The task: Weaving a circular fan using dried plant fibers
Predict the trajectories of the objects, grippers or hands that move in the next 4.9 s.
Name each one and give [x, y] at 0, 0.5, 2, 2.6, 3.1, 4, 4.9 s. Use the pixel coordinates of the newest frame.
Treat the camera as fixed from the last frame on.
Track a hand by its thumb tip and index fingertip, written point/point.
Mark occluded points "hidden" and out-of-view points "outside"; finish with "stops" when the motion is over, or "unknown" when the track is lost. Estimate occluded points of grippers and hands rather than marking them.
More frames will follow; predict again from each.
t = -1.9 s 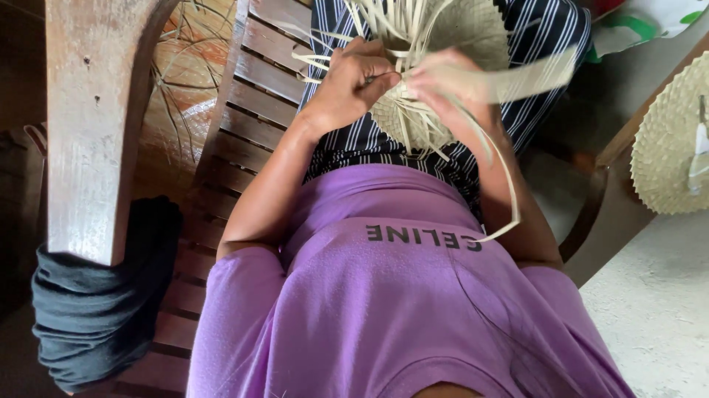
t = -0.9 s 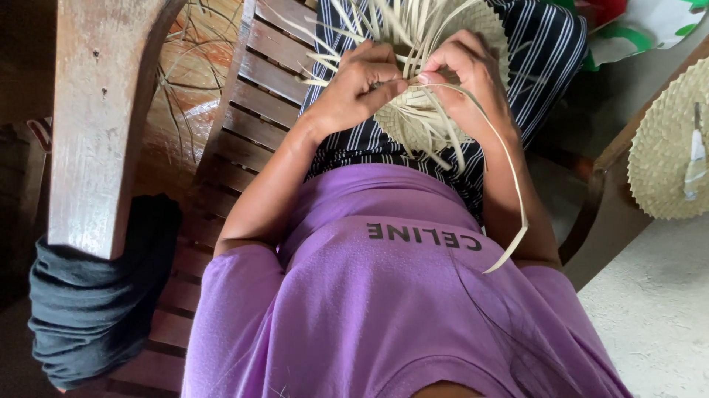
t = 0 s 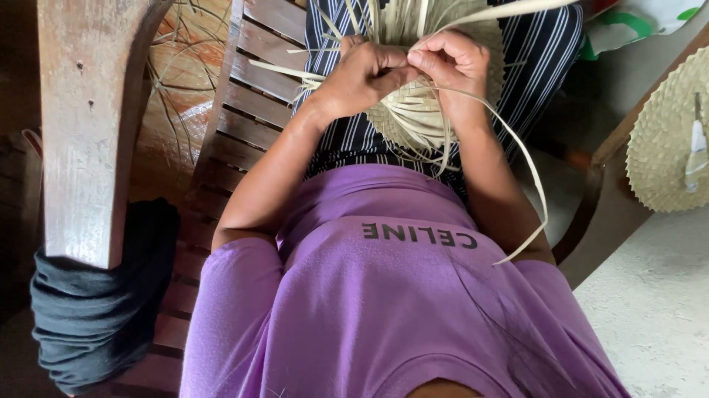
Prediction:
left hand: [415, 75]/[389, 88] [405, 85]/[400, 92] [400, 92]/[383, 110] [392, 106]/[382, 119] [392, 112]/[381, 124] [397, 62]/[399, 80] [403, 87]/[404, 84]
right hand: [408, 53]/[415, 57] [403, 81]/[410, 76] [394, 74]/[395, 72] [395, 78]/[395, 92] [385, 84]/[392, 84] [428, 72]/[430, 61] [401, 44]/[407, 45]

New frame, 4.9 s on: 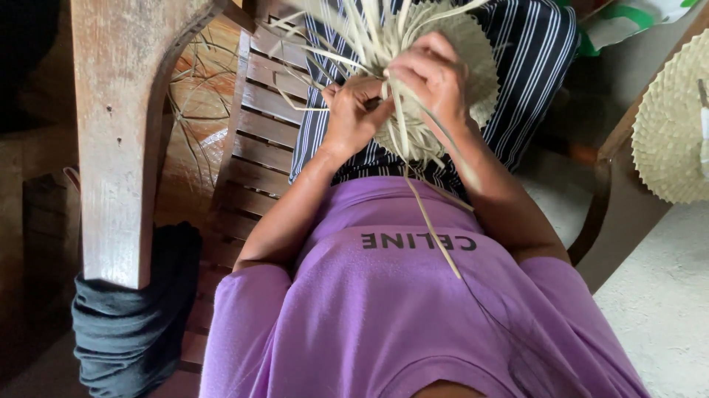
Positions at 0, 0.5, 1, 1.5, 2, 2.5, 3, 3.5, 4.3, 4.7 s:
left hand: [396, 102]/[397, 98] [394, 101]/[400, 87] [394, 87]/[393, 109] [395, 93]/[388, 89] [388, 76]/[388, 73] [252, 60]/[250, 42] [370, 88]/[369, 95] [383, 105]/[380, 121] [400, 74]/[398, 76] [418, 85]/[417, 92]
right hand: [390, 63]/[396, 62] [399, 85]/[401, 78] [403, 95]/[409, 95] [400, 90]/[399, 70] [401, 90]/[397, 82] [392, 96]/[385, 82] [392, 100]/[385, 85] [394, 145]/[416, 58] [402, 127]/[438, 64] [423, 106]/[426, 105]

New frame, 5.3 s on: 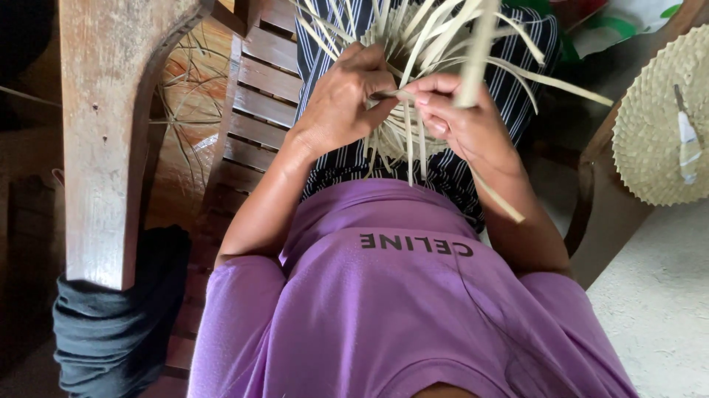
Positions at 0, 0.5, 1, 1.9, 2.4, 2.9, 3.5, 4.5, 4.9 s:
partly woven round straw piece with loose strips: [414, 91] [407, 89] [399, 89] [400, 89] [399, 89] [400, 90] [409, 89] stops
left hand: [389, 103]/[393, 102] [381, 97]/[379, 99] [387, 99]/[383, 95] [387, 103]/[378, 104] [383, 109]/[388, 103] [384, 102]/[370, 112] [373, 101]/[350, 118] [355, 100]/[357, 113] [365, 100]/[362, 96]
right hand: [417, 100]/[407, 95] [423, 87]/[409, 77] [388, 75]/[387, 73] [394, 80]/[405, 97] [386, 96]/[386, 96] [384, 93]/[388, 95] [452, 66]/[431, 64] [387, 95]/[400, 94] [384, 95]/[398, 96]

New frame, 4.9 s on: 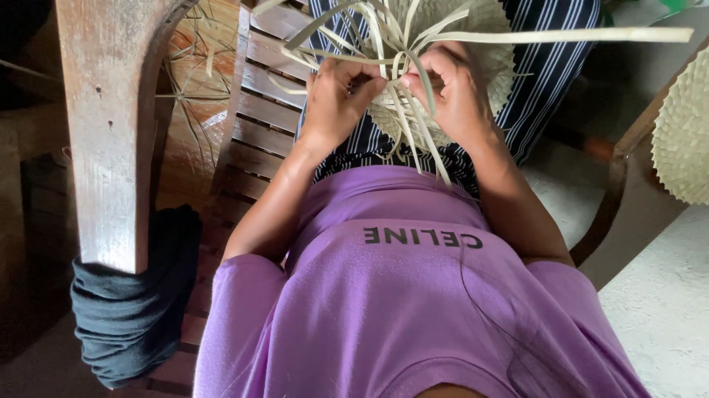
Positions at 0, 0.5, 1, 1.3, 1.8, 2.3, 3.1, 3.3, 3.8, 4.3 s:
left hand: [383, 84]/[380, 79] [389, 85]/[382, 85] [390, 89]/[385, 87] [388, 89]/[388, 91] [391, 87]/[388, 90] [398, 87]/[397, 87] [390, 93]/[392, 96] [389, 95]/[391, 96] [395, 89]/[393, 93] [404, 84]/[393, 101]
right hand: [404, 79]/[420, 80] [414, 68]/[422, 74] [408, 98]/[395, 85] [400, 98]/[389, 87] [397, 87]/[412, 85] [393, 79]/[393, 72] [396, 92]/[398, 91] [389, 99]/[393, 92] [404, 76]/[407, 75] [407, 58]/[409, 56]

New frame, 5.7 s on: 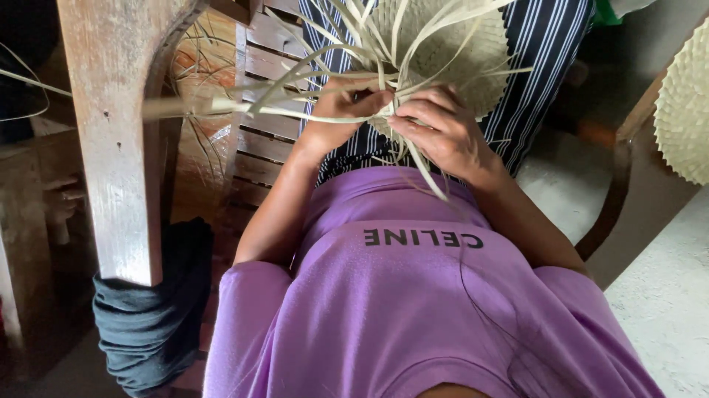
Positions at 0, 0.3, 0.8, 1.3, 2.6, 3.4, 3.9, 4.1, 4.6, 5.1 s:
partly woven round straw piece with loose strips: [424, 69] [427, 70] [430, 71] [433, 71] [426, 62] [427, 45] [424, 114] [421, 60] outside outside
left hand: [395, 96]/[400, 97] [398, 107]/[392, 71] [405, 100]/[411, 93] [412, 99]/[385, 124] [393, 69]/[380, 66] [419, 20]/[402, 48] [428, 86]/[408, 106] [418, 30]/[398, 51] outside outside
right hand: [388, 123]/[393, 115] [400, 109]/[408, 101] [408, 83]/[407, 81] [400, 73]/[405, 77] [400, 80]/[437, 13] [398, 83]/[435, 1] [388, 146]/[435, 69] [402, 111]/[436, 10] outside outside

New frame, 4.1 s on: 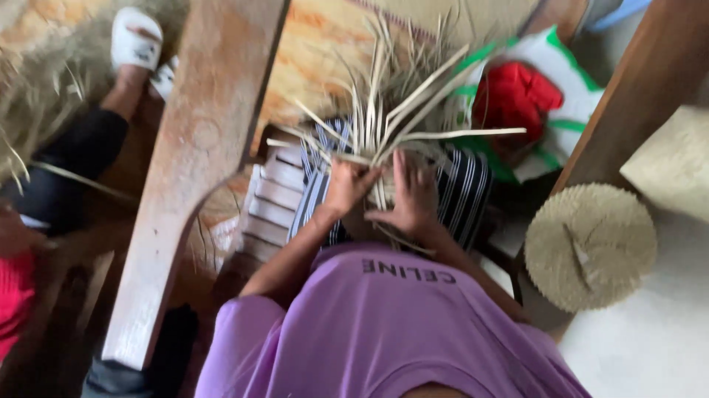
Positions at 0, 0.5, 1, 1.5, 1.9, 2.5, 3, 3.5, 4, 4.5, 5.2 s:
partly woven round straw piece with loose strips: [385, 186] [389, 145] [390, 154] [388, 151] [389, 153] [389, 158] [390, 159] [392, 156] [390, 156] [386, 157] [378, 160]
left hand: [383, 169]/[369, 180] [383, 128]/[375, 127] [376, 119]/[375, 121] [321, 143]/[321, 153] [335, 139]/[336, 133] [367, 141]/[362, 140] [371, 142]/[360, 143] [356, 158]/[355, 146] [355, 159]/[353, 148] [354, 164]/[353, 161] [354, 172]/[354, 165]
right hand: [371, 216]/[397, 155] [385, 126]/[382, 115] [382, 140]/[380, 134] [375, 144]/[373, 133] [375, 150]/[375, 132] [380, 158]/[379, 140] [381, 171]/[384, 150] [374, 179]/[393, 137] [382, 184]/[395, 136] [395, 191]/[398, 136] [364, 178]/[364, 178]

